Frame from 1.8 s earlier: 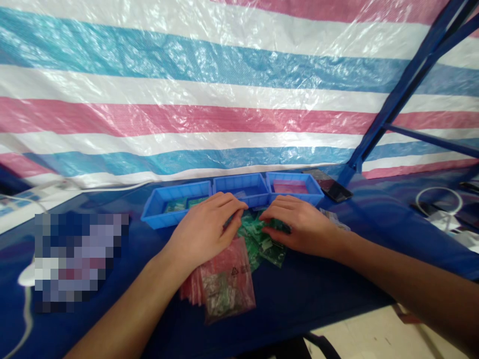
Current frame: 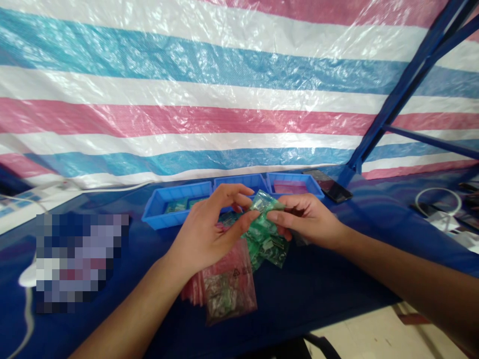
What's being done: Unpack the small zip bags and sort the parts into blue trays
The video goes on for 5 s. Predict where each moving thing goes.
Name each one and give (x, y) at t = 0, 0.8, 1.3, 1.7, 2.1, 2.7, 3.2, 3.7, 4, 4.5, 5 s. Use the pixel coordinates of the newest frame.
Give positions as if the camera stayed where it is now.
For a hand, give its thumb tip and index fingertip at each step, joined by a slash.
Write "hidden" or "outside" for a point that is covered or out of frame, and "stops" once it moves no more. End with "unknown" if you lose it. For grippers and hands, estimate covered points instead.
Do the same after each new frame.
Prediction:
small green zip bag: (264, 203) (260, 204) (263, 206) (230, 183) (198, 200) hidden hidden hidden hidden hidden hidden
small clear zip bag: hidden hidden hidden hidden hidden hidden (253, 212) (253, 207) (255, 211) (256, 215) (266, 208)
left hand: (256, 219)/(253, 196) (251, 212)/(251, 192) (260, 226)/(263, 193) (224, 193)/(224, 179) (195, 193)/(195, 193) (211, 191)/(212, 193) (246, 213)/(248, 188) (247, 219)/(255, 212) (248, 218)/(255, 212) (255, 220)/(259, 216) (256, 231)/(265, 211)
right hand: (268, 220)/(278, 227) (272, 217)/(265, 203) (272, 212)/(280, 219) (277, 201)/(268, 209) (274, 199)/(271, 207) (270, 223)/(266, 221) (269, 216)/(261, 213) (265, 221)/(258, 215) (265, 225)/(258, 213) (267, 223)/(264, 217) (267, 216)/(268, 217)

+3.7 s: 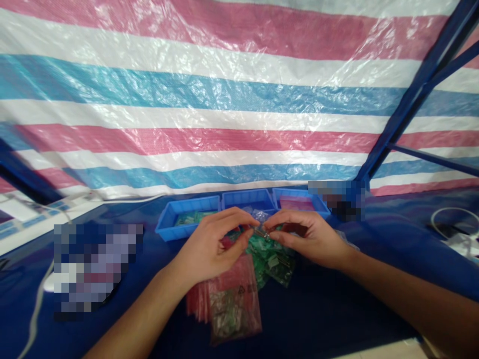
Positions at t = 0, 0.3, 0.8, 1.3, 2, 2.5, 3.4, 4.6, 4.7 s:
small clear zip bag: (260, 222) (261, 226) (262, 230) (273, 225) (267, 227) (270, 217) (274, 225) hidden hidden
left hand: (254, 234)/(262, 227) (255, 233)/(261, 227) (262, 236)/(266, 232) (262, 246)/(271, 228) (258, 238)/(268, 225) (262, 242)/(271, 227) (265, 244)/(277, 231) (223, 207)/(230, 204) (222, 208)/(229, 203)
right hand: (271, 237)/(265, 230) (271, 241)/(265, 228) (273, 239)/(270, 233) (273, 233)/(274, 233) (283, 215)/(267, 231) (275, 226)/(278, 238) (278, 227)/(270, 214) (271, 253)/(265, 234) (278, 240)/(272, 226)

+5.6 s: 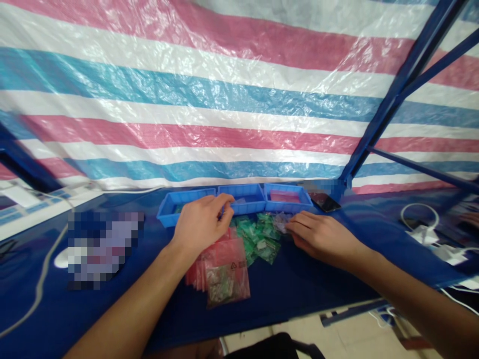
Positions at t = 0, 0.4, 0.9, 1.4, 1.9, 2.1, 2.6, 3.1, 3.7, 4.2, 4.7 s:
small clear zip bag: (283, 223) (267, 225) (246, 228) (244, 232) (253, 210) (254, 208) (254, 200) (256, 200) (246, 202) hidden hidden
left hand: (227, 206)/(232, 201) (227, 206)/(231, 201) (234, 215)/(240, 209) (242, 213)/(250, 208) (248, 214)/(253, 197) (246, 215)/(254, 196) (241, 206)/(247, 202) (249, 218)/(255, 200) (239, 202)/(237, 195) (230, 201)/(234, 194) (236, 203)/(239, 199)
right hand: (294, 232)/(286, 229) (258, 234)/(250, 227) (258, 243)/(250, 233) (261, 244)/(246, 238) (269, 216)/(258, 211) (269, 216)/(258, 207) (269, 219)/(261, 202) (268, 226)/(257, 207) (265, 228)/(256, 215) (261, 236)/(253, 221) (258, 267)/(247, 248)

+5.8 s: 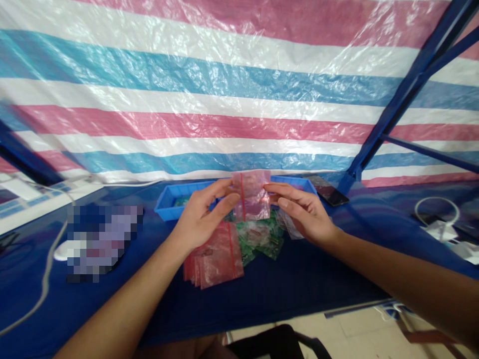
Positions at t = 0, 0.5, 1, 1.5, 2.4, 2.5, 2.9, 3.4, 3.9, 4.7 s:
pink zip bag with parts: (251, 194) (249, 188) (252, 185) (247, 192) (253, 193) (250, 194) (255, 199) (300, 161) (288, 179) (289, 187)
left hand: (237, 195)/(241, 185) (241, 197)/(232, 168) (254, 216)/(248, 180) (238, 192)/(238, 191) (250, 205)/(252, 199) (244, 198)/(247, 201) (248, 203)/(252, 209) (241, 199)/(243, 185) (238, 197)/(239, 181) (242, 201)/(243, 199)
right hand: (278, 204)/(267, 191) (271, 209)/(259, 199) (291, 188)/(266, 191) (288, 194)/(273, 196) (274, 239)/(256, 201) (272, 228)/(258, 202) (268, 219)/(256, 203) (306, 163)/(308, 137) (288, 179)/(287, 175) (281, 194)/(278, 196)

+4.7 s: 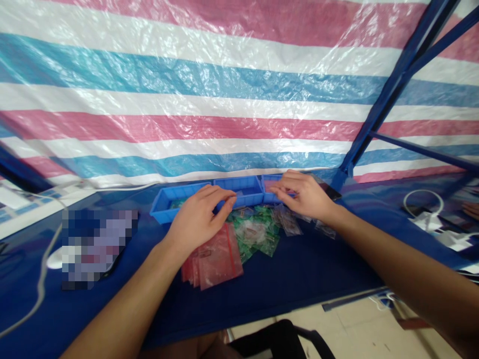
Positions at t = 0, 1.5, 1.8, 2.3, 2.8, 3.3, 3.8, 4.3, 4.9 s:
small clear zip bag: hidden (252, 213) (252, 212) (252, 201) (251, 200) (243, 194) hidden hidden hidden
small clear zip bag: hidden hidden hidden hidden hidden hidden hidden (250, 214) (253, 204)
left hand: (236, 201)/(238, 200) (246, 212)/(248, 190) (256, 222)/(259, 207) (249, 210)/(248, 217) (250, 214)/(248, 209) (236, 199)/(242, 195) (221, 195)/(227, 189) (229, 197)/(233, 195) (239, 209)/(251, 201)
right hand: (274, 193)/(272, 195) (255, 230)/(246, 210) (260, 218)/(256, 216) (263, 213)/(256, 195) (266, 212)/(250, 199) (261, 214)/(251, 195) (261, 208)/(255, 201) (257, 220)/(247, 215) (266, 200)/(257, 197)

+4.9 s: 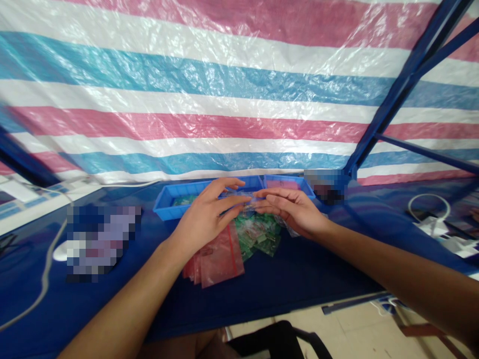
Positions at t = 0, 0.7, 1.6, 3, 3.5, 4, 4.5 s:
small clear zip bag: (255, 203) (255, 207) (255, 208) (253, 206) (253, 195) (250, 194) (255, 183)
left hand: (241, 207)/(253, 201) (250, 209)/(251, 192) (251, 214)/(254, 192) (257, 217)/(255, 195) (247, 201)/(246, 192) (241, 197)/(245, 190) (232, 199)/(238, 197)
right hand: (268, 199)/(259, 196) (261, 213)/(261, 211) (260, 216)/(260, 214) (266, 206)/(257, 199) (269, 198)/(261, 195) (266, 205)/(255, 197) (268, 197)/(259, 183)

